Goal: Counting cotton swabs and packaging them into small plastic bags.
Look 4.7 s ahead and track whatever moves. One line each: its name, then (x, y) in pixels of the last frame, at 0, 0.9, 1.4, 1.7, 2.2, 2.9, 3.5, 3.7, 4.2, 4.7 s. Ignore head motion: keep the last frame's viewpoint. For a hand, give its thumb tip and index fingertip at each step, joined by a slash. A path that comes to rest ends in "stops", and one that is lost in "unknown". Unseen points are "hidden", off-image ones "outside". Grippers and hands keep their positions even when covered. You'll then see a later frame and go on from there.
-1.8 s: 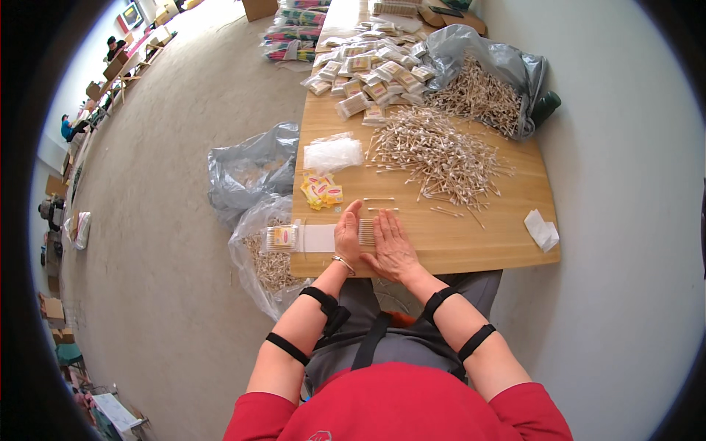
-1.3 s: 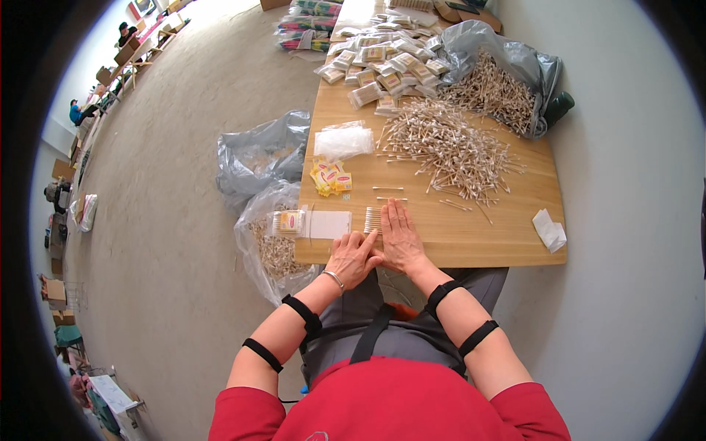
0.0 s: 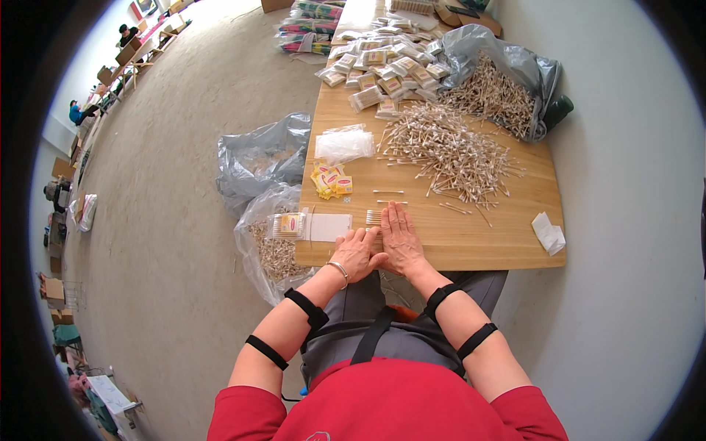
bunch of wooden cotton swabs: (375, 222) (376, 221) (377, 222) (377, 222) (374, 228) (336, 226) (334, 227) (334, 226) (330, 228) (317, 228)
left hand: (385, 256)/(377, 225) (382, 243)/(375, 218) (375, 241)/(375, 214) (375, 238)/(375, 215) (368, 222)/(365, 205) (317, 210)/(325, 199) unknown
right hand: (373, 251)/(387, 208) (376, 245)/(387, 208) (371, 251)/(387, 209) (372, 249)/(387, 209) (371, 254)/(386, 216) (330, 244)/(347, 211) (328, 251)/(343, 215) unknown

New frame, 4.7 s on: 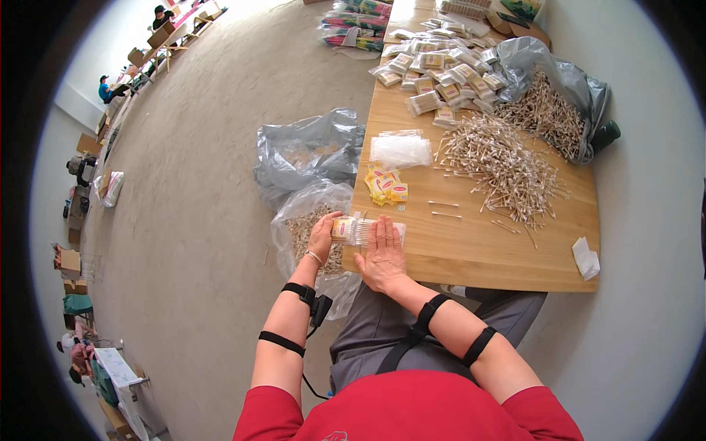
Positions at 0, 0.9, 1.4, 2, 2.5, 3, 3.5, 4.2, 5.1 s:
bunch of wooden cotton swabs: hidden hidden hidden hidden (442, 212) (445, 238) (445, 238) (448, 230) (452, 227)
left hand: (330, 215)/(340, 213) (329, 213)/(340, 211) (314, 209)/(335, 204) (330, 210)/(339, 206) (399, 221)/(396, 201) (442, 239)/(442, 236) (443, 240)/(442, 237) (443, 240)/(444, 235) (441, 234)/(441, 231)
right hand: (356, 257)/(377, 221) (345, 254)/(366, 219) (356, 219)/(371, 196) (334, 226)/(343, 200) (450, 221)/(448, 213) (512, 228)/(531, 218) (466, 218)/(465, 199) (459, 233)/(461, 218) (467, 222)/(465, 215)

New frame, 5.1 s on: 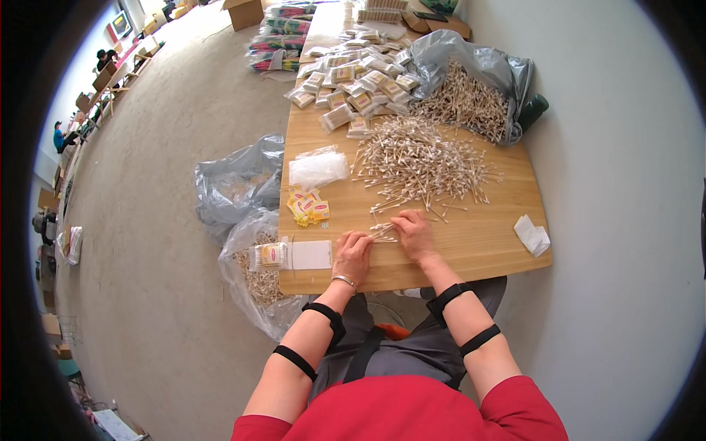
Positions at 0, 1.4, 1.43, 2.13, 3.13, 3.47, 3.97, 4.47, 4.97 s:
bunch of wooden cotton swabs: (382, 234) (381, 238) (381, 238) (377, 235) (365, 237) (357, 238) (363, 239) (356, 238) (356, 250)
left hand: (371, 243)/(371, 240) (371, 245)/(369, 229) (371, 245)/(367, 227) (370, 246)/(369, 226) (350, 237)/(352, 219) (344, 233)/(345, 217) stops
right hand: (396, 226)/(393, 220) (407, 216)/(409, 213) (405, 217)/(406, 215) (387, 227)/(387, 214) (368, 242)/(377, 215) (358, 253)/(366, 220) (376, 251)/(377, 248) (354, 251)/(364, 218) (352, 272)/(362, 235)

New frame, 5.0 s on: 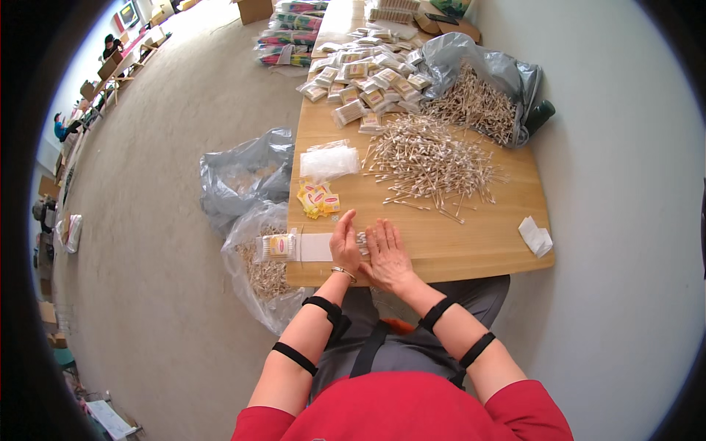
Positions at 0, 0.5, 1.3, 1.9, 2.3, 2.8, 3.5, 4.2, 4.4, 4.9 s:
bunch of wooden cotton swabs: (364, 243) (363, 233) (374, 233) (368, 229) (374, 233) (372, 234) stops
left hand: (349, 226)/(351, 210) (347, 222)/(349, 207) (352, 219)/(354, 205) (347, 218)/(351, 206) (345, 216)/(350, 203) (345, 216)/(352, 204) (347, 217)/(354, 205) (348, 220)/(355, 207) (360, 238)/(354, 218) (374, 275)/(369, 246)
right hand: (359, 265)/(371, 228) (360, 255)/(370, 217) (394, 219)/(404, 197) (359, 246)/(375, 209) (395, 217)/(401, 197) (385, 228)/(395, 204) (363, 238)/(373, 211) (365, 258)/(382, 218) stops

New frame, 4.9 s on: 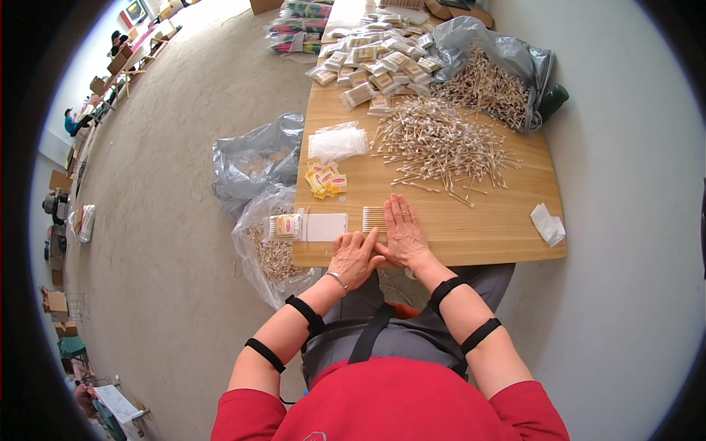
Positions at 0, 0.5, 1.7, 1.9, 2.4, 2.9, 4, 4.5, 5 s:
left hand: (381, 259)/(376, 229) (384, 258)/(375, 226) (387, 245)/(375, 217) (386, 239)/(374, 214) (374, 236)/(373, 211) (373, 232)/(372, 209) (353, 208)/(356, 195) stops
right hand: (374, 241)/(390, 200) (374, 242)/(390, 200) (383, 240)/(390, 200) (381, 241)/(390, 201) (374, 242)/(390, 200) (374, 241)/(389, 201) (366, 242)/(383, 206) (363, 242)/(380, 207) (365, 247)/(378, 211)

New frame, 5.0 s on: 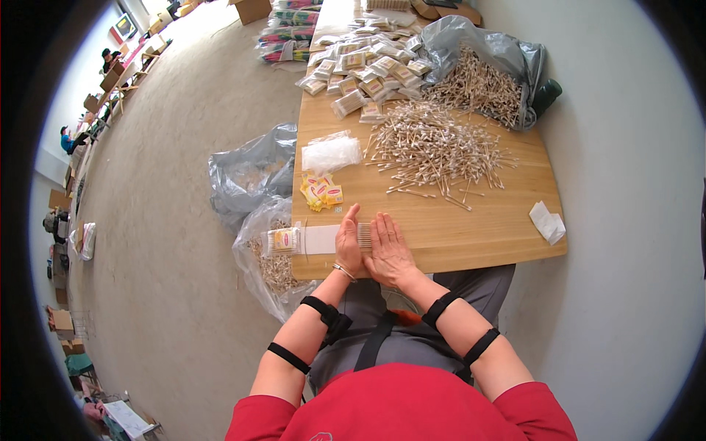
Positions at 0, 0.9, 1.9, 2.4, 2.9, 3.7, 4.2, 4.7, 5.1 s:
bunch of wooden cotton swabs: (365, 236) (326, 238) (320, 239) (308, 239) (301, 240) hidden hidden hidden hidden
left hand: (348, 218)/(356, 205) (304, 224)/(314, 211) (285, 230)/(278, 215) (280, 228)/(290, 225) (277, 229)/(288, 227) (269, 226)/(286, 220) (261, 253)/(268, 252) (293, 238)/(295, 238) (293, 231)/(294, 228)
right hand: (365, 257)/(376, 220) (325, 260)/(334, 223) (317, 263)/(329, 223) (307, 264)/(317, 225) (300, 264)/(311, 225) (289, 234)/(301, 208) (292, 235)/(290, 213) (288, 234)/(286, 218) (286, 234)/(285, 219)

